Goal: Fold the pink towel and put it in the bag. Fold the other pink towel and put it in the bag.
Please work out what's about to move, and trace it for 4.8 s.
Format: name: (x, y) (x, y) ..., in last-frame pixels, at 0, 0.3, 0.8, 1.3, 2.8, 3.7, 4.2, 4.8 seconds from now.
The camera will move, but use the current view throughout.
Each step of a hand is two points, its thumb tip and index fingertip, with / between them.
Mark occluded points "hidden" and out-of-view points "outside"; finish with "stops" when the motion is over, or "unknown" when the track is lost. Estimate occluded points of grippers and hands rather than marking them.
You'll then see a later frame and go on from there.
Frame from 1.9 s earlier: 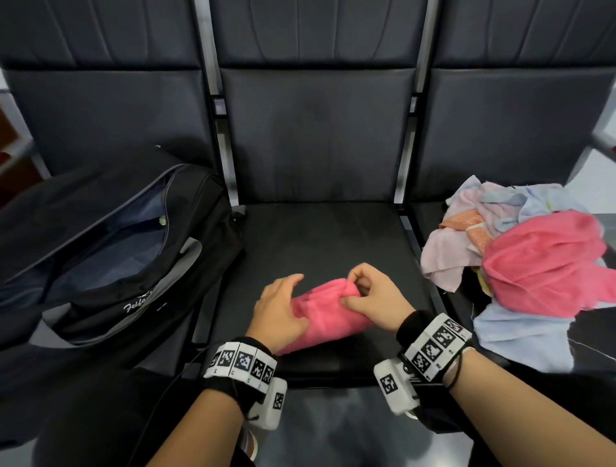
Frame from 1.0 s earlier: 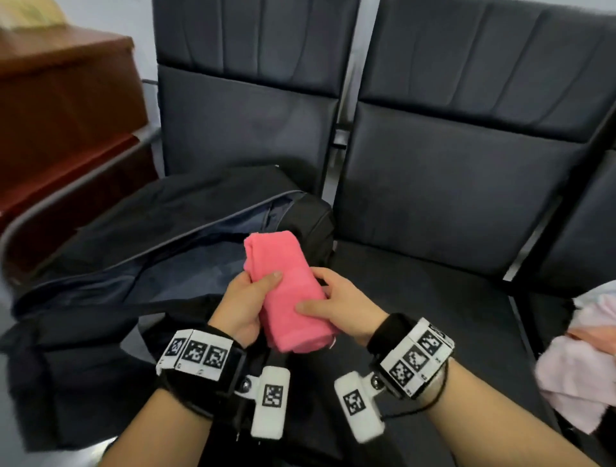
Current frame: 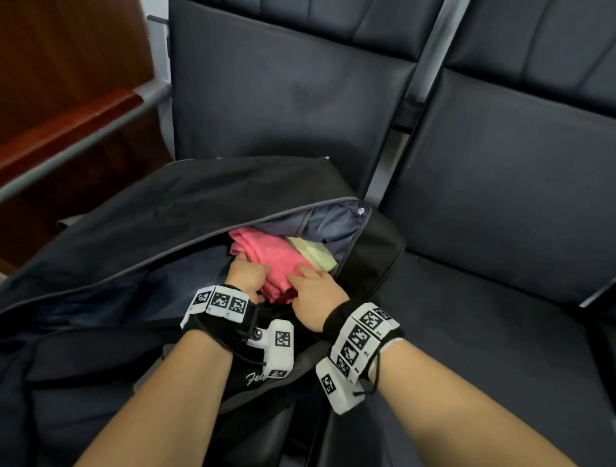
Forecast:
left hand: (268, 272)/(259, 255) (276, 273)/(273, 252) outside outside outside outside outside (478, 437)/(511, 437)
right hand: (297, 300)/(288, 277) (336, 313)/(320, 286) outside outside outside outside outside outside

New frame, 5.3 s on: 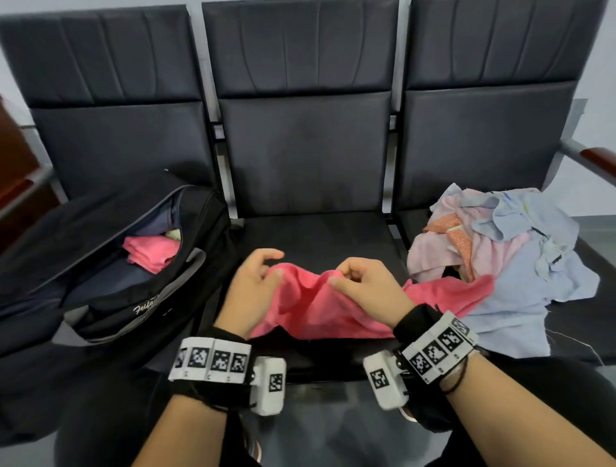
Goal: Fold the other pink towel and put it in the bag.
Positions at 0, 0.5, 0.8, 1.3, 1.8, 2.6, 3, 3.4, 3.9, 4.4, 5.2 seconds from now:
pink towel: (322, 308) (331, 319) (330, 311) (319, 312) (317, 337) (311, 342) (308, 342) (302, 330) (272, 311) (275, 286) (305, 268)
left hand: (277, 273)/(285, 256) (320, 289)/(324, 290) (235, 251)/(237, 253) (209, 231)/(211, 232) (305, 282)/(316, 267) (309, 283)/(311, 276) (310, 292)/(320, 279) (284, 276)/(295, 267) (222, 245)/(230, 230) (162, 224)/(169, 207) (186, 209)/(195, 198)
right hand: (331, 278)/(336, 286) (335, 300)/(327, 297) (372, 305)/(371, 307) (385, 269)/(381, 266) (348, 297)/(331, 291) (315, 286)/(322, 292) (310, 284)/(318, 290) (330, 319)/(332, 316) (363, 329)/(368, 326) (392, 228)/(394, 228) (418, 175)/(417, 178)

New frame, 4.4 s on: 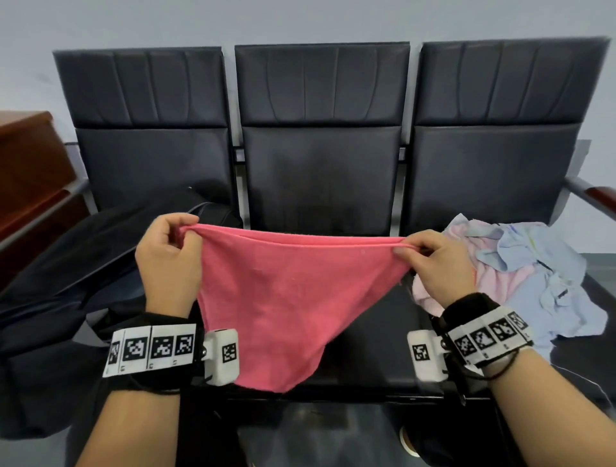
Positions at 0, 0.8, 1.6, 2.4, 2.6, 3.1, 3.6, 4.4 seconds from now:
pink towel: (284, 299) (312, 283) (321, 307) (323, 338) (323, 342) (323, 343) (334, 337) (314, 333)
left hand: (188, 235)/(195, 220) (208, 223)/(218, 213) (216, 279)/(226, 276) (242, 303)/(251, 298) (249, 305)/(252, 297) (250, 328)/(253, 335) (280, 327)/(287, 320) (290, 343)/(302, 320)
right hand: (396, 251)/(397, 251) (421, 204)/(419, 206) (427, 277)/(423, 280) (396, 288)/(395, 285) (391, 298)/(394, 292) (392, 328)/(401, 333) (381, 311)/(378, 306) (336, 343)/(327, 328)

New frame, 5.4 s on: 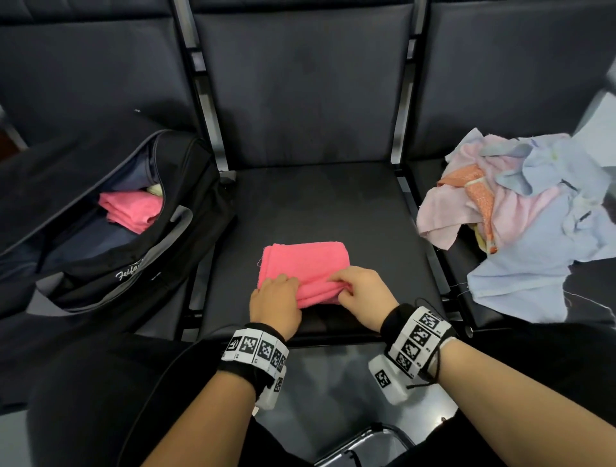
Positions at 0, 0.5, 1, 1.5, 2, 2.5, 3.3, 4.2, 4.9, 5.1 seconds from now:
pink towel: (305, 272) (310, 271) (325, 288) (327, 299) (331, 294) (323, 285) (131, 229) (106, 236) (100, 231) (100, 231)
left hand: (292, 306)/(296, 290) (287, 302)/(291, 298) (291, 283)/(290, 284) (293, 285)/(285, 284) (306, 295)/(310, 256) (327, 283)/(328, 259) (110, 225)/(107, 219) (91, 237)/(77, 235) (335, 202)/(349, 192) (405, 208)/(424, 199)
right hand: (346, 293)/(331, 283) (350, 297)/(346, 293) (356, 274)/(355, 262) (353, 285)/(356, 277) (348, 282)/(356, 271) (322, 248)/(314, 211) (140, 231)/(137, 206) (130, 242)/(123, 234) (398, 214)/(387, 202) (477, 215)/(470, 196)

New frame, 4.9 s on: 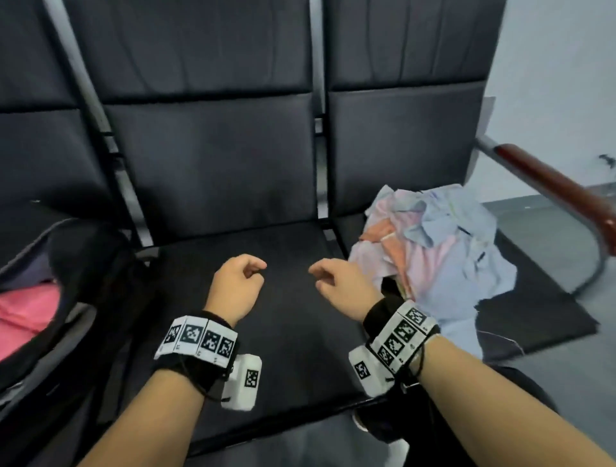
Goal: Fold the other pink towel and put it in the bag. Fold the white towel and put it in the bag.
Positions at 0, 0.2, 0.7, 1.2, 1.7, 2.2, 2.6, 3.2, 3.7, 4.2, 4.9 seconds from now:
white striped towel: (454, 226) (454, 226) (466, 222) (474, 228) (457, 276) (418, 304) (400, 319) (341, 318) (202, 332) (253, 360) (247, 316)
left hand: (257, 278)/(268, 269) (328, 274)/(342, 265) (370, 266)/(382, 258) (413, 271)/(412, 237) (322, 267)/(341, 263) (242, 311)/(246, 312) (279, 346)/(284, 327) (143, 304)/(150, 302) (12, 318)/(20, 329) (230, 320)/(250, 309) (132, 275)/(144, 286)
right hand: (319, 284)/(308, 272) (393, 273)/(385, 254) (436, 245)/(433, 234) (414, 243)/(399, 232) (388, 294)/(376, 257) (302, 314)/(288, 306) (282, 329)/(269, 331) (363, 309)/(353, 304) (292, 262)/(280, 267) (248, 304)/(239, 314) (340, 279)/(334, 285)

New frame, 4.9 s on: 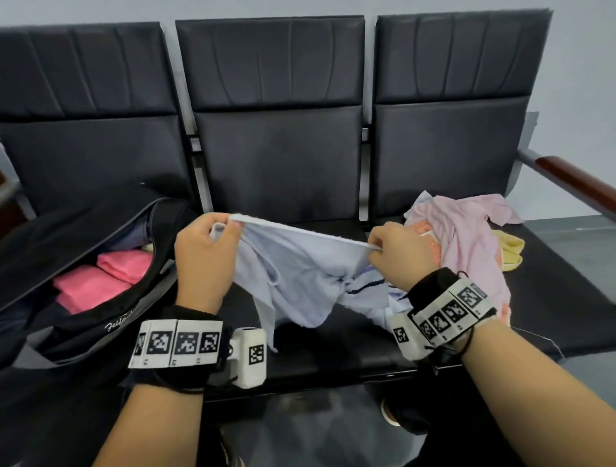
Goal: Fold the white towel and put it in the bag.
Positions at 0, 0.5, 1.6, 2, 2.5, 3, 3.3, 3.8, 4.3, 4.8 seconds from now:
white striped towel: (303, 270) (272, 262) (290, 328) (290, 327) (285, 324) (261, 317) (251, 300) (254, 263) (256, 291) (254, 177)
left hand: (233, 218)/(239, 228) (155, 194)/(163, 205) (287, 276)/(283, 267) (284, 273)/(290, 267) (268, 272)/(276, 268) (192, 236)/(199, 226) (152, 225)/(163, 212) (109, 211)/(123, 199) (93, 206)/(113, 195) (120, 174)/(128, 164)
right hand: (380, 250)/(374, 255) (394, 192)/(377, 189) (285, 281)/(285, 284) (286, 274)/(293, 277) (293, 300)/(298, 299) (340, 321)/(347, 316) (346, 264)/(347, 265) (362, 196)/(358, 192) (371, 161)/(365, 162) (356, 129)/(349, 127)

